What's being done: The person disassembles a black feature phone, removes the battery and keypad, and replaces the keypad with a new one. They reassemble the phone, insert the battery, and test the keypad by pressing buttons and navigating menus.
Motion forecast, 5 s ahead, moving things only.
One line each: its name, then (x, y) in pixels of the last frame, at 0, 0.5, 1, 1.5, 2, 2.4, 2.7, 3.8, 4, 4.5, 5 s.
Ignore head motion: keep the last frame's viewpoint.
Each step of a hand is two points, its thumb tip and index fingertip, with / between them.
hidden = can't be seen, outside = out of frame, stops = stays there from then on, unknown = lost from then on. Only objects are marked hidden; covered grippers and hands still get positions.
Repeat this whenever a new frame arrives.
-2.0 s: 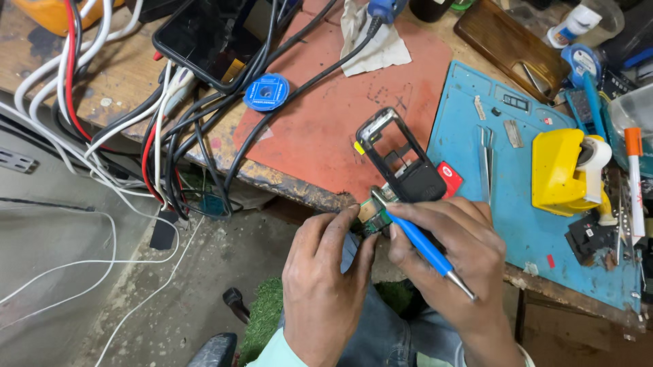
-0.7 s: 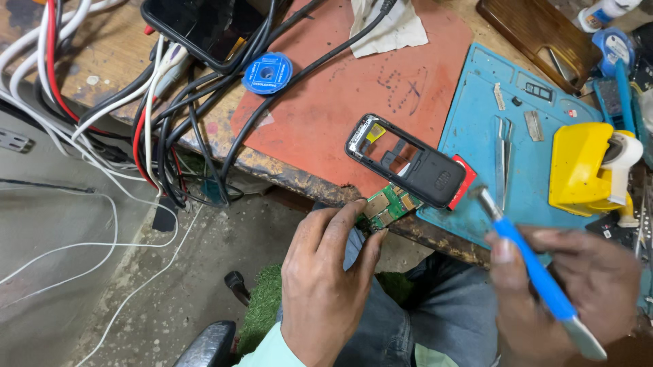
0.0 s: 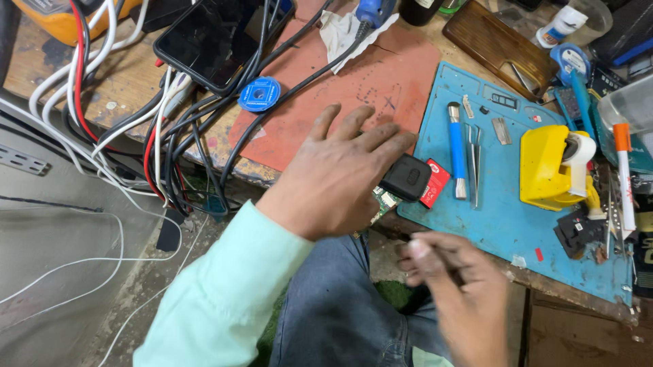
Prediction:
black phone housing: (404, 175) (393, 162) (368, 146) (379, 162) (410, 208) (409, 203) (409, 194) (415, 209) (411, 215) (404, 236) (410, 230)
green circuit board with screen: (384, 203) (390, 189) (399, 169) (395, 172) (438, 217) (440, 194) (431, 174) (417, 213) (413, 219) (400, 236) (398, 233)
left hand: (362, 186)/(413, 124) (382, 200)/(390, 133) (358, 175)/(354, 130) (386, 210)/(337, 122) (390, 205)/(402, 169) (400, 211)/(399, 158) (393, 207)/(391, 153) (380, 200)/(394, 167) (387, 211)/(396, 173) (371, 201)/(387, 175) (370, 205)/(384, 177)
right hand: (419, 247)/(414, 237) (379, 222)/(370, 207) (405, 219)/(402, 173) (434, 215)/(440, 159) (431, 190)/(464, 143) (418, 179)/(491, 134) (415, 190)/(450, 164) (428, 192)/(441, 159) (425, 207)/(431, 173) (432, 228)/(437, 172) (431, 235)/(428, 198)

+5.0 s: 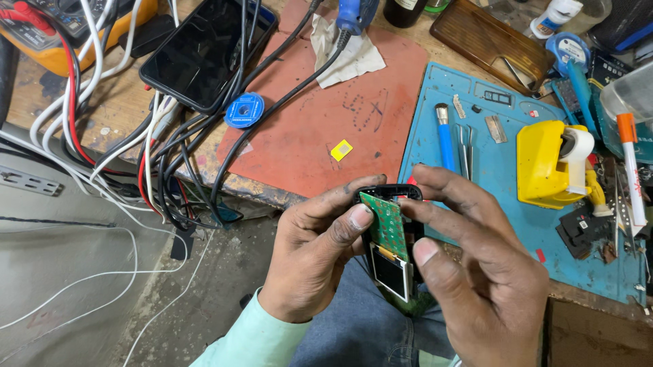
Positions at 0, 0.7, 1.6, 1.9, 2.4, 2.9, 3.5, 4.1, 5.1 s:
black phone housing: (400, 240) (396, 236) (398, 234) (405, 234) (400, 240) (407, 208) (419, 218) (408, 230) (402, 253)
green circuit board with screen: (388, 243) (390, 242) (398, 236) (403, 239) (397, 242) (408, 214) (409, 225) (410, 236) (402, 254)
left hand: (360, 214)/(376, 184) (364, 220)/(374, 186) (378, 223)/(385, 185) (386, 230)/(392, 193) (380, 223)/(384, 187) (399, 232)/(387, 190) (410, 243)/(397, 205) (392, 236)/(390, 192) (386, 238)/(384, 204)
right hand: (420, 244)/(416, 206) (423, 242)/(425, 217) (418, 235)/(447, 178) (422, 235)/(431, 199) (454, 220)/(444, 197) (438, 214)/(456, 195) (460, 223)/(456, 199) (444, 214)/(454, 189) (427, 241)/(417, 212)

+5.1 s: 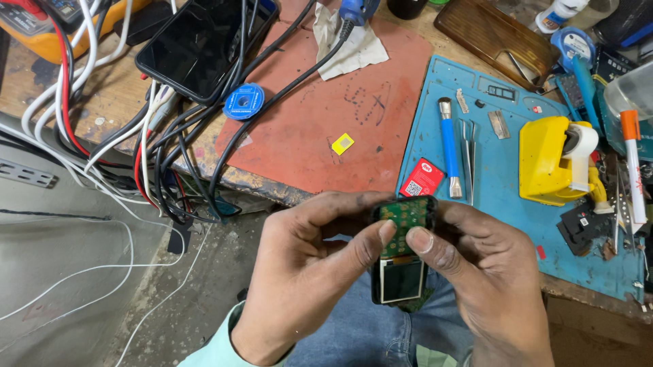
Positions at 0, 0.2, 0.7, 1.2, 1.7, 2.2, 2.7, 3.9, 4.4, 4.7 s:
black phone housing: (402, 250) (372, 207) (371, 201) (378, 202) (368, 199) (372, 202) (373, 205) (388, 218) stops
green circuit board with screen: (402, 251) (372, 208) (372, 207) (379, 209) (369, 206) (372, 210) (372, 216) (384, 246) (385, 240) (386, 239)
left hand: (387, 235)/(385, 200) (351, 214)/(331, 152) (376, 237)/(386, 208) (366, 237)/(384, 188) (355, 235)/(372, 184) (349, 240)/(364, 177) (353, 219)/(374, 189) (381, 233)/(375, 199) (378, 233)/(375, 197) (382, 236)/(380, 200)
right hand: (427, 238)/(417, 208) (516, 218)/(406, 193) (408, 237)/(408, 198) (423, 232)/(415, 204) (374, 241)/(385, 193) (369, 230)/(422, 153) (434, 206)/(430, 175) (425, 217)/(416, 192) (423, 221)/(410, 193) (426, 222)/(415, 197)

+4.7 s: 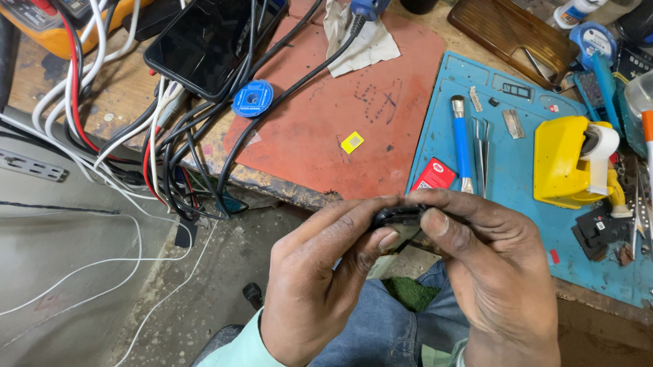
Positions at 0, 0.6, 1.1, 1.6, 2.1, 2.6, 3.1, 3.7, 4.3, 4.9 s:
black phone housing: (400, 220) (400, 221) (404, 223) (406, 228) (403, 244) (404, 240) (395, 229) (392, 237) (438, 238) (387, 254)
green circuit board with screen: (396, 241) (398, 242) (403, 246) (403, 258) (400, 254) (400, 249) (397, 236) (395, 246) (460, 267) (391, 266)
left hand: (393, 238)/(391, 202) (393, 238)/(394, 199) (395, 240)/(391, 206) (398, 239)/(391, 206) (382, 234)/(386, 221) (391, 240)/(385, 213) (377, 226)/(383, 200) (384, 243)/(392, 219) (367, 272)/(383, 193) (386, 281)/(398, 241)
right hand: (437, 224)/(425, 198) (422, 226)/(414, 200) (428, 229)/(423, 194) (435, 233)/(433, 203) (426, 233)/(427, 197) (428, 230)/(425, 195) (434, 239)/(422, 204) (436, 245)/(421, 220) (477, 252)/(446, 204) (467, 261)/(447, 234)

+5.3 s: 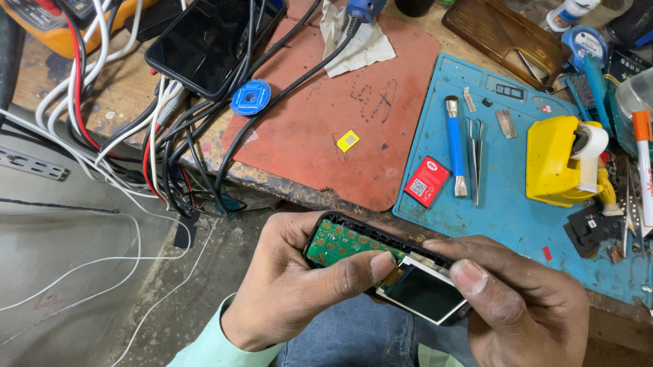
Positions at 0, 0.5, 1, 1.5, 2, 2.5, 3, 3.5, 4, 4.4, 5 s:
black phone housing: (388, 260) (385, 257) (406, 264) (419, 272) (429, 276) (442, 279) (406, 249) (422, 258) (421, 242) (405, 223) (329, 181)
green circuit board with screen: (388, 270) (385, 268) (396, 274) (407, 284) (403, 273) (410, 305) (403, 261) (422, 264) (421, 248) (405, 230) (330, 186)
left hand: (377, 265)/(394, 246) (376, 269)/(392, 247) (375, 287)/(392, 246) (389, 289)/(404, 252) (376, 297)/(386, 244) (377, 296)/(381, 258) (400, 282)/(406, 211) (369, 256)/(402, 201) (369, 281)/(389, 184) (360, 261)/(370, 172) (311, 188)/(325, 144)
right hand: (469, 271)/(444, 250) (468, 274)/(445, 251) (453, 285)/(446, 247) (445, 283)/(446, 257) (458, 317)/(476, 308) (463, 300)/(494, 253) (452, 230)/(445, 195) (541, 225)/(460, 192) (543, 243)/(477, 210) (510, 243)/(465, 209) (420, 212)/(447, 176)

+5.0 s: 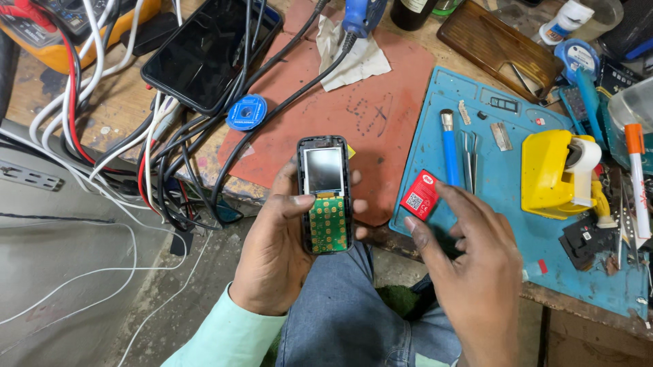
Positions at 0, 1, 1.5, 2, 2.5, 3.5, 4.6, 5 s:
black phone housing: (325, 195) (295, 191) (302, 189) (309, 189) stops
green circuit board with screen: (326, 200) (302, 210) (309, 208) stops
yellow SIM card: (351, 151) (342, 151) (323, 194) (309, 208) (311, 207) (309, 214) (315, 205) (311, 199)
left hand: (307, 203)/(321, 157) (246, 160)/(299, 122) (255, 156)/(304, 127) (268, 158)/(314, 135) (267, 157)/(311, 127) (275, 155)/(322, 136) (274, 158)/(328, 156) (274, 161)/(321, 150)
right hand: (416, 225)/(443, 189) (345, 160)/(356, 137) (344, 211)/(341, 194) (333, 228)/(326, 214) (338, 234)/(327, 214) (330, 228)/(325, 197) (331, 208)/(347, 186) (325, 206)/(344, 191)

